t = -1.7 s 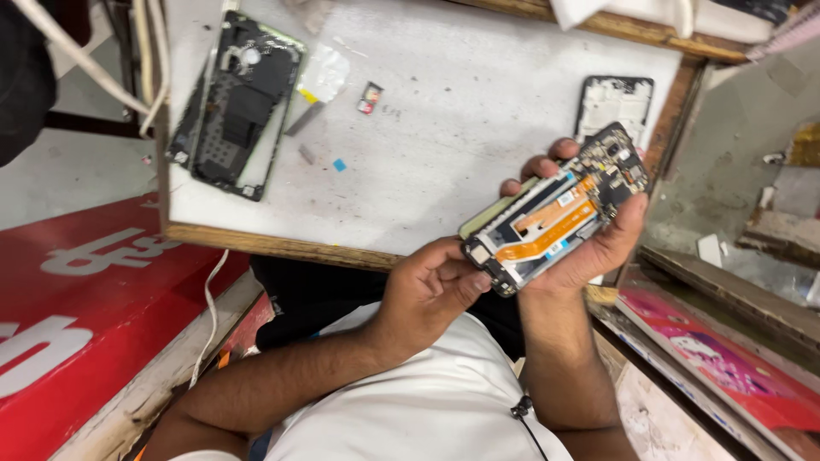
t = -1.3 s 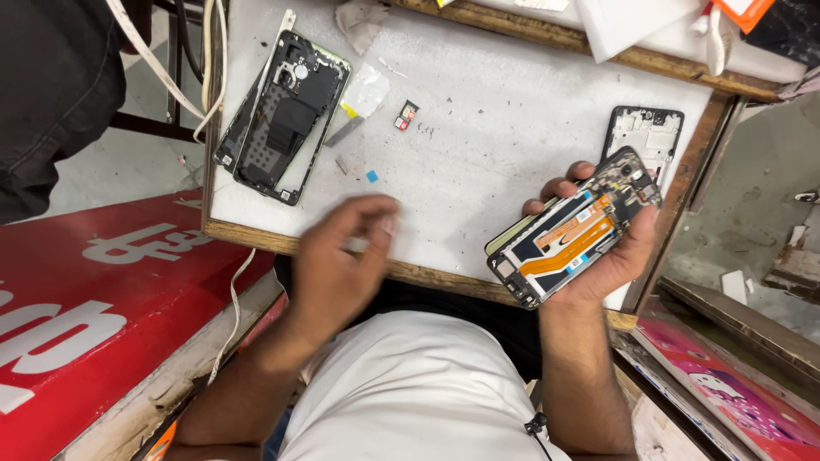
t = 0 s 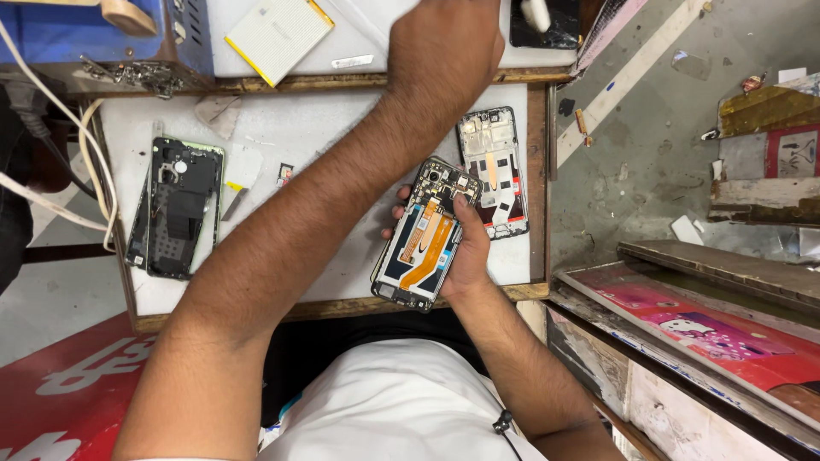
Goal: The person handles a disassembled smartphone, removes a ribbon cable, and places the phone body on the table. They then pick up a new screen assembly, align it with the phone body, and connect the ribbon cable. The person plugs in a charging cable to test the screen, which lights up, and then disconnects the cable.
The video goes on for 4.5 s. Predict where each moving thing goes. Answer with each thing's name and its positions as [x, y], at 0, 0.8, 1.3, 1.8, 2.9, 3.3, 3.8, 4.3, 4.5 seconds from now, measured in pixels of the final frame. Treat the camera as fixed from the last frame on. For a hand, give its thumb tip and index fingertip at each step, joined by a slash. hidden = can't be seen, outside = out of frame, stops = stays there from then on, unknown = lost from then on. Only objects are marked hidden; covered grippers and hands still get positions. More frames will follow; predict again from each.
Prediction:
opened smartphone with black printed screen: [427, 234] [428, 236] [430, 234] [433, 232] [432, 233] [430, 236] [460, 225] [398, 238] [392, 256]
red-handled screwdriver: hidden [308, 283] [361, 307] [376, 314] [380, 298] [306, 187] [343, 65] stops
left hand: [492, 20]/[477, 16] [331, 282]/[313, 271] [386, 306]/[353, 298] [405, 327]/[392, 317] [407, 318]/[384, 300] [315, 196]/[270, 144] [434, 270]/[413, 189] [357, 317]/[395, 242] [309, 305]/[399, 259]
right hand: [463, 195]/[418, 183] [464, 198]/[418, 187] [469, 196]/[414, 191] [479, 196]/[428, 184] [479, 192]/[422, 188] [479, 194]/[425, 185] [498, 188]/[443, 176] [486, 221]/[470, 146] [490, 210]/[442, 151]

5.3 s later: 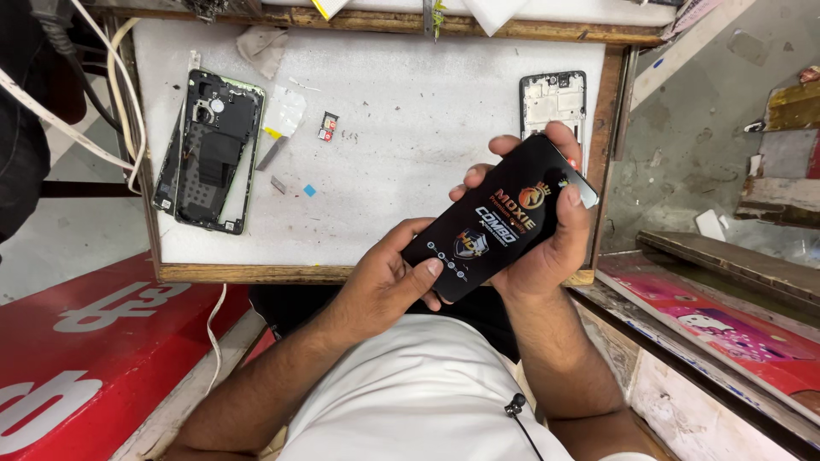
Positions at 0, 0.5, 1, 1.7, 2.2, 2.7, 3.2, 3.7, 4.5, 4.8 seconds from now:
opened smartphone with black printed screen: [497, 219] [495, 218] [491, 224] [484, 235] [481, 191] [462, 207] stops
left hand: [442, 261]/[454, 228] [461, 265]/[424, 191] [422, 263]/[433, 246] [414, 269]/[419, 240] [457, 273]/[453, 227] [447, 202]/[457, 169] [450, 200]/[454, 174] [450, 201]/[454, 176] [415, 243]/[427, 217] [439, 272]/[443, 239]
right hand: [572, 188]/[549, 129] [573, 181]/[543, 138] [555, 201]/[552, 145] [569, 212]/[578, 184] [560, 152]/[507, 101] [533, 164]/[466, 128] [532, 162]/[467, 126] [527, 159]/[464, 128] [529, 165]/[474, 127] [531, 164]/[475, 124]

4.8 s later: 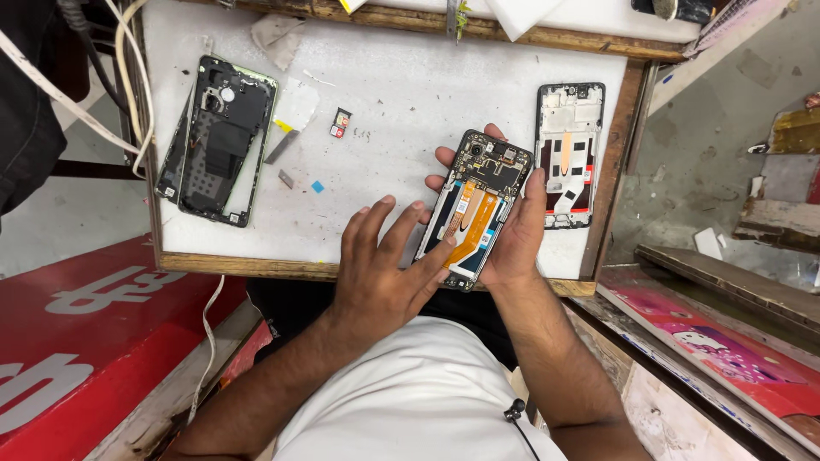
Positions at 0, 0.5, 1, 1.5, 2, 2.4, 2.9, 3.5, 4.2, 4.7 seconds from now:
opened smartphone with black printed screen: [473, 210] [474, 211] [469, 210] [470, 211] [466, 209] [470, 209] [482, 201] [479, 196] [489, 201] [479, 204]
white phone battery with yellow edges: [352, 5] [352, 5] [352, 5] [352, 5] [352, 5] [352, 5] [413, 126] [462, 224] [474, 223] [461, 227]
left hand: [445, 274]/[452, 241] [454, 254]/[458, 213] [461, 238]/[455, 190] [432, 237]/[440, 190] [183, 164]/[163, 133] [352, 87]/[335, 36] outside [438, 238]/[441, 206] [451, 241]/[447, 195] [446, 236]/[437, 211]
right hand: [543, 171]/[488, 128] [540, 173]/[482, 132] [507, 181]/[475, 133] [460, 203]/[479, 135] [466, 196]/[487, 131] [518, 173]/[487, 129] [563, 168]/[504, 124] [562, 175]/[512, 122] [564, 180]/[512, 130] [549, 184]/[485, 144]

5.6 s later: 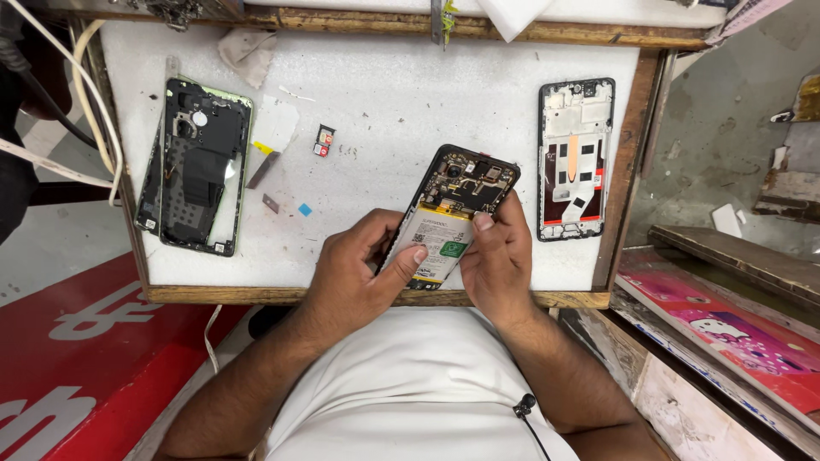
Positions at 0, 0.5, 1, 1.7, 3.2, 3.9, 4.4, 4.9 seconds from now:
opened smartphone with black printed screen: [450, 218] [453, 220] [454, 223] [444, 219] [434, 237] [436, 231] [469, 200] [467, 204]
white phone battery with yellow edges: [433, 247] [438, 248] [438, 249] [425, 247] [419, 265] [421, 261] [454, 222] [452, 224]
cream charging cable: [88, 102] [88, 102] [88, 102] [88, 102] [88, 102] [88, 102] [88, 102] [73, 97]
left hand: [421, 252]/[415, 231] [427, 255]/[421, 235] [427, 260]/[421, 238] [410, 250]/[407, 215] [435, 248]/[410, 180] [398, 265]/[404, 236] [19, 190]/[19, 179] [80, 154]/[78, 157]
right hand: [484, 216]/[471, 184] [489, 213]/[474, 187] [490, 219]/[476, 189] [453, 252]/[460, 206] [450, 253]/[453, 205] [474, 229]/[454, 182] [459, 216]/[442, 158] [457, 214]/[442, 162]

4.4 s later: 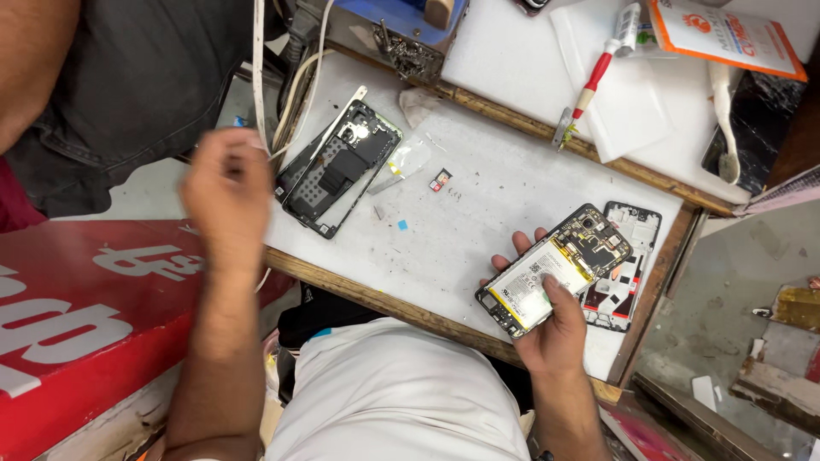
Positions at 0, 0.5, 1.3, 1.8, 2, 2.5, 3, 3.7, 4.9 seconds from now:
opened smartphone with black printed screen: [553, 271] [548, 274] [551, 276] [567, 279] [570, 277] [580, 276] [584, 278] [590, 282] [505, 215]
white phone battery with yellow edges: [538, 283] [533, 285] [538, 288] [553, 290] [556, 290] [567, 286] [571, 288] [573, 289] hidden
cream charging cable: [290, 109] [290, 97] [299, 178] [360, 240] [361, 243] [279, 233] [277, 256] [273, 247] [270, 259]
left hand: [256, 141]/[259, 134] [285, 134]/[277, 135] [293, 297]/[300, 266] [330, 178]/[308, 175] [327, 170]/[310, 174] [370, 282]/[382, 253] [494, 336]/[498, 311] [489, 330]/[496, 306] [475, 253]/[482, 230]
right hand: [547, 279]/[537, 234] [543, 278]/[534, 238] [548, 284]/[537, 240] [569, 284]/[556, 237] [572, 284]/[560, 237] [589, 279]/[579, 234] [596, 280]/[590, 234] [591, 288]/[600, 240] [543, 245]/[546, 210]

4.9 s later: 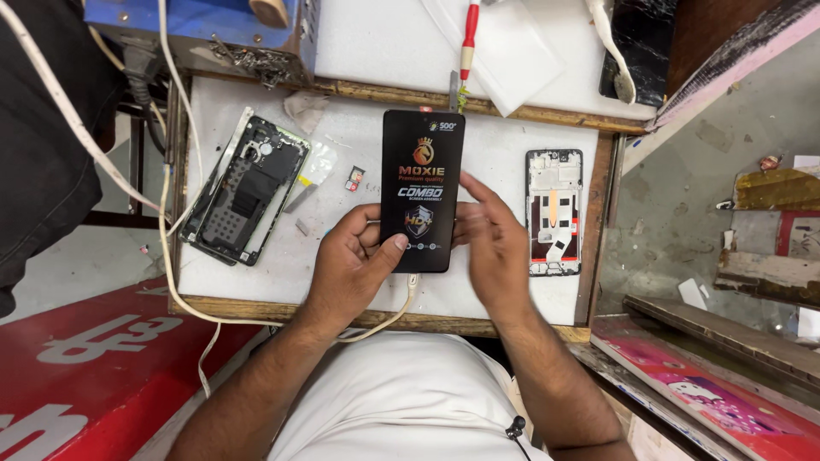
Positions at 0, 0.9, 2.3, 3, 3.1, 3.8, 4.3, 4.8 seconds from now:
opened smartphone with black printed screen: [420, 192] [422, 195] [349, 195] [446, 183] stops
cream charging cable: [187, 307] [186, 299] [175, 294] [179, 307] [181, 301] stops
left hand: [401, 238]/[403, 213] [405, 241]/[407, 217] [319, 253]/[314, 219] [414, 216]/[418, 194] stops
right hand: [465, 212]/[460, 175] [442, 259]/[438, 223] [443, 210]/[427, 184] [453, 209]/[447, 205] stops

